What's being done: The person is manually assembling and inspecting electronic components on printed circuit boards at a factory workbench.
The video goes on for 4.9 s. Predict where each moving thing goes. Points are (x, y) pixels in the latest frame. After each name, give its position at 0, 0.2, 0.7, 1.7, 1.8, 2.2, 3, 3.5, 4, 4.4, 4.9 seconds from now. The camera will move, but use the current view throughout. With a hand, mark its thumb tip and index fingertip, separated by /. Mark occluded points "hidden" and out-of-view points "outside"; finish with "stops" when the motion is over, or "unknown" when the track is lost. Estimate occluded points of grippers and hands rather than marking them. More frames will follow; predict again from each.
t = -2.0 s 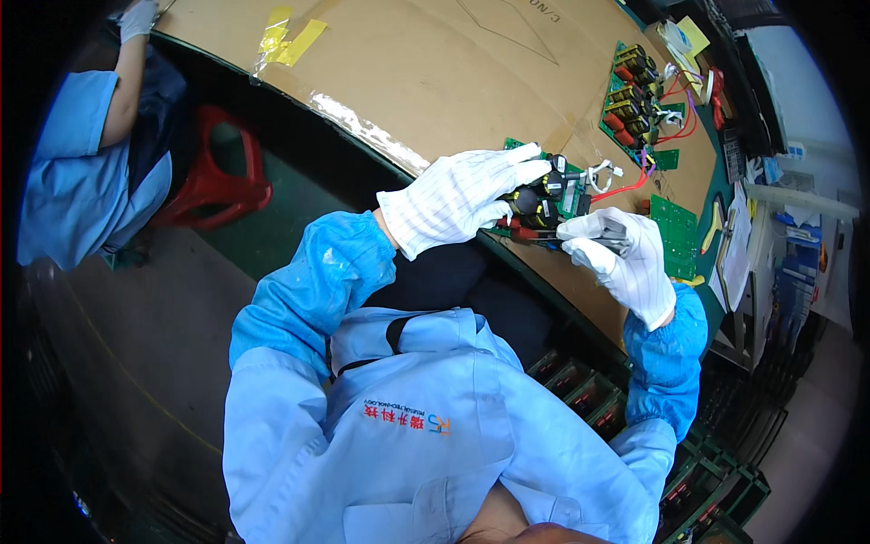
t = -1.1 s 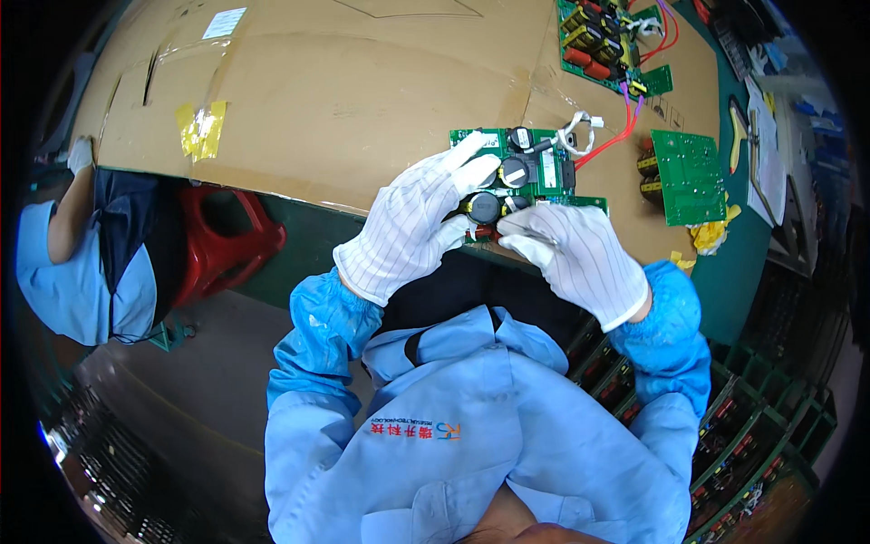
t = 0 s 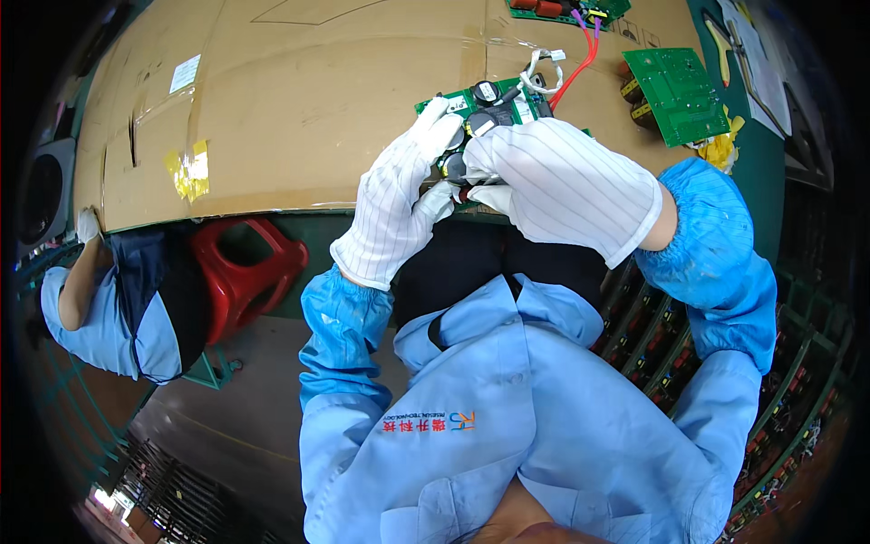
green circuit board with capacitors and wires: (498, 136) (493, 135) (492, 137) (529, 120) (558, 110) outside (64, 162) (64, 162) (64, 162) (64, 162) hidden
green circuit board with capacitors and wires: (673, 95) (673, 95) (673, 95) (673, 95) (673, 95) (673, 95) (678, 92) (592, 107) (492, 141) (495, 142) (533, 129)
metal tweezers: (483, 182) (485, 182) (487, 186) (649, 201) (670, 208) (719, 231) (690, 263) (693, 246) (668, 211) (646, 230) (595, 198)
small flat dark blade: hidden hidden hidden (701, 185) (713, 199) (745, 238) (713, 277) (702, 250) (683, 212) (672, 233) hidden
left hand: (451, 185)/(455, 120) (450, 184)/(456, 119) (450, 184)/(456, 118) (499, 186)/(511, 108) (499, 165)/(503, 94) (310, 27)/(275, 3) (639, 144)/(672, 89) (535, 57)/(526, 50) (387, 68)/(382, 35) (453, 183)/(462, 102) (517, 215)/(506, 172)
right hand: (498, 194)/(490, 170) (501, 197)/(485, 169) (502, 200)/(481, 177) (642, 218)/(643, 197) (666, 218)/(666, 201) (721, 227)/(719, 222) (696, 265)/(693, 257) (691, 242)/(694, 238) (658, 206)/(664, 195) (628, 228)/(630, 214) (570, 207)/(567, 192)

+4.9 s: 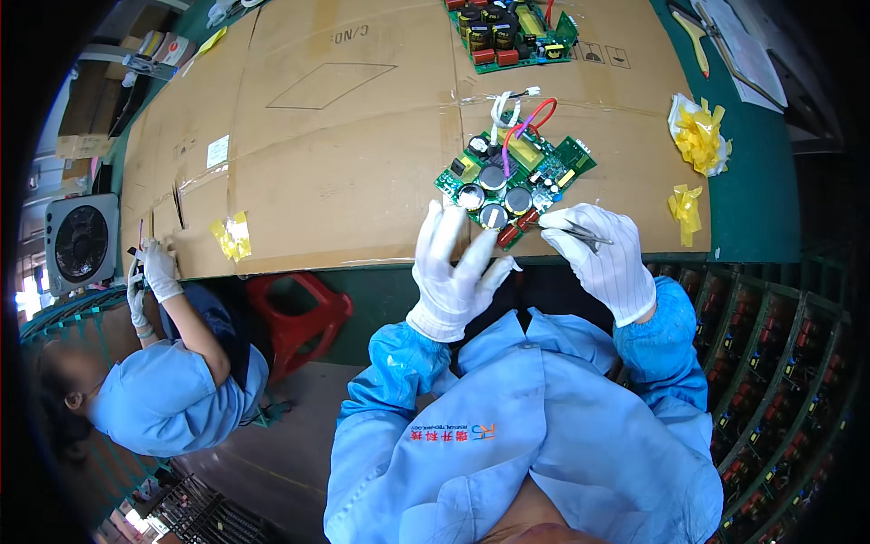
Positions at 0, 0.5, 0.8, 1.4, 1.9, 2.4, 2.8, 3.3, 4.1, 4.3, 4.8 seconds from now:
metal tweezers: (571, 231) (527, 229) (598, 237) (571, 256) (584, 245) (599, 231) (611, 220) (571, 201) (547, 215) (541, 220) (552, 222)
small flat dark blade: hidden hidden hidden hidden (524, 249) (533, 239) (608, 189) hidden hidden hidden hidden
left hand: (509, 258)/(487, 224) (507, 248)/(507, 232) (518, 260)/(500, 224) (510, 242)/(509, 182) (512, 236)/(512, 181) (507, 229)/(513, 176) (506, 233)/(511, 177) (503, 236)/(512, 181) (510, 235)/(513, 181) stops
right hand: (550, 244)/(544, 231) (524, 241)/(518, 215) (568, 250)/(562, 221) (547, 253)/(532, 217) (543, 263)/(524, 225) (544, 249)/(535, 221) (574, 219)/(570, 204) (547, 207)/(556, 186) (552, 229)/(551, 213) (550, 233)/(548, 212) (537, 237)/(542, 213)

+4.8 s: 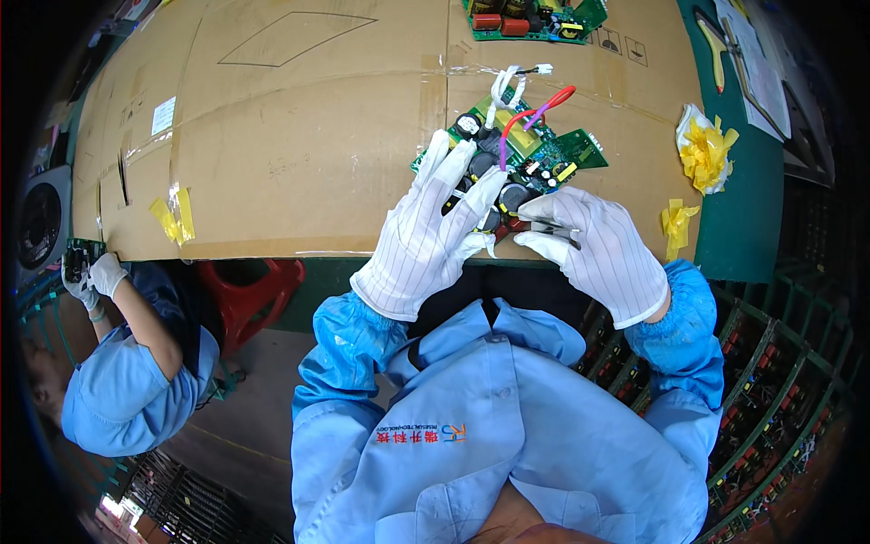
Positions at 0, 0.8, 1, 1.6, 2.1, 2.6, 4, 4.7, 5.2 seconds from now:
metal tweezers: (544, 228) (531, 230) (519, 230) (530, 223) (522, 227) (525, 226) (523, 223) (516, 230) (529, 231)
right hand: (525, 244)/(533, 216) (521, 239)/(527, 219) (522, 235)/(524, 218) (523, 235)/(530, 217) (534, 236)/(526, 220) (521, 234)/(528, 224) (542, 236)/(527, 212) (531, 243)/(521, 217) (529, 241)/(527, 219)

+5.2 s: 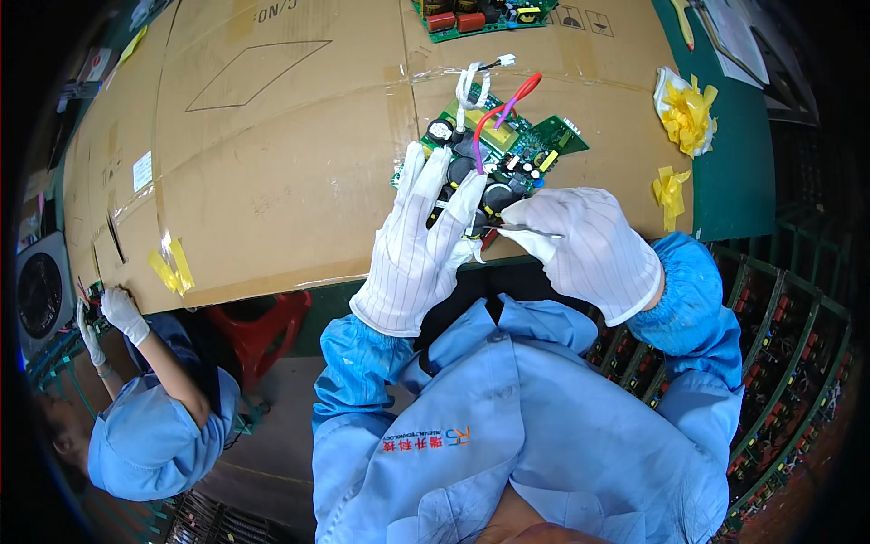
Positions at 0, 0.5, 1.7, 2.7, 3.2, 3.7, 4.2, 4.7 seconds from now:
metal tweezers: (518, 228) (498, 238) (510, 226) (503, 235) (530, 249) (559, 265) (553, 229) (516, 235)
small flat dark blade: hidden hidden hidden hidden (488, 260) (525, 256) hidden hidden
left hand: (480, 233)/(480, 175) (482, 242)/(460, 172) (485, 244)/(460, 169) (483, 243)/(461, 172) (484, 244)/(461, 173) (488, 251)/(465, 175) (485, 252)/(464, 175) unknown
right hand: (520, 238)/(513, 216) (521, 248)/(504, 216) (523, 243)/(508, 210) (516, 248)/(505, 220) (518, 256)/(503, 234) (526, 255)/(515, 234) (528, 237)/(535, 220) (519, 240)/(516, 219)

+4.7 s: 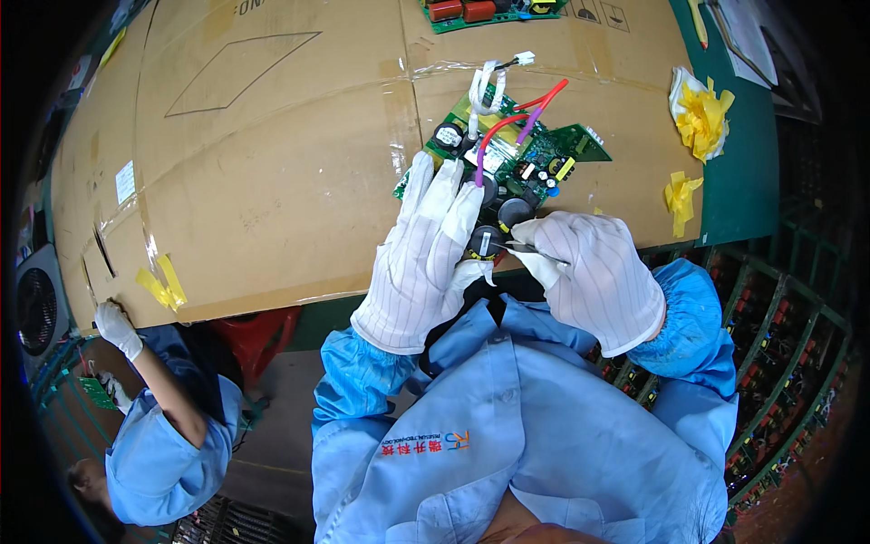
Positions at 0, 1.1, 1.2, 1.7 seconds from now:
green circuit board with capacitors and wires: hidden (502, 169) (500, 170) (462, 180)
metal tweezers: (527, 249) (571, 250) (576, 253) (630, 256)
right hand: (529, 254)/(528, 232) (531, 259)/(542, 240) (537, 261)/(551, 241) (609, 256)/(620, 242)

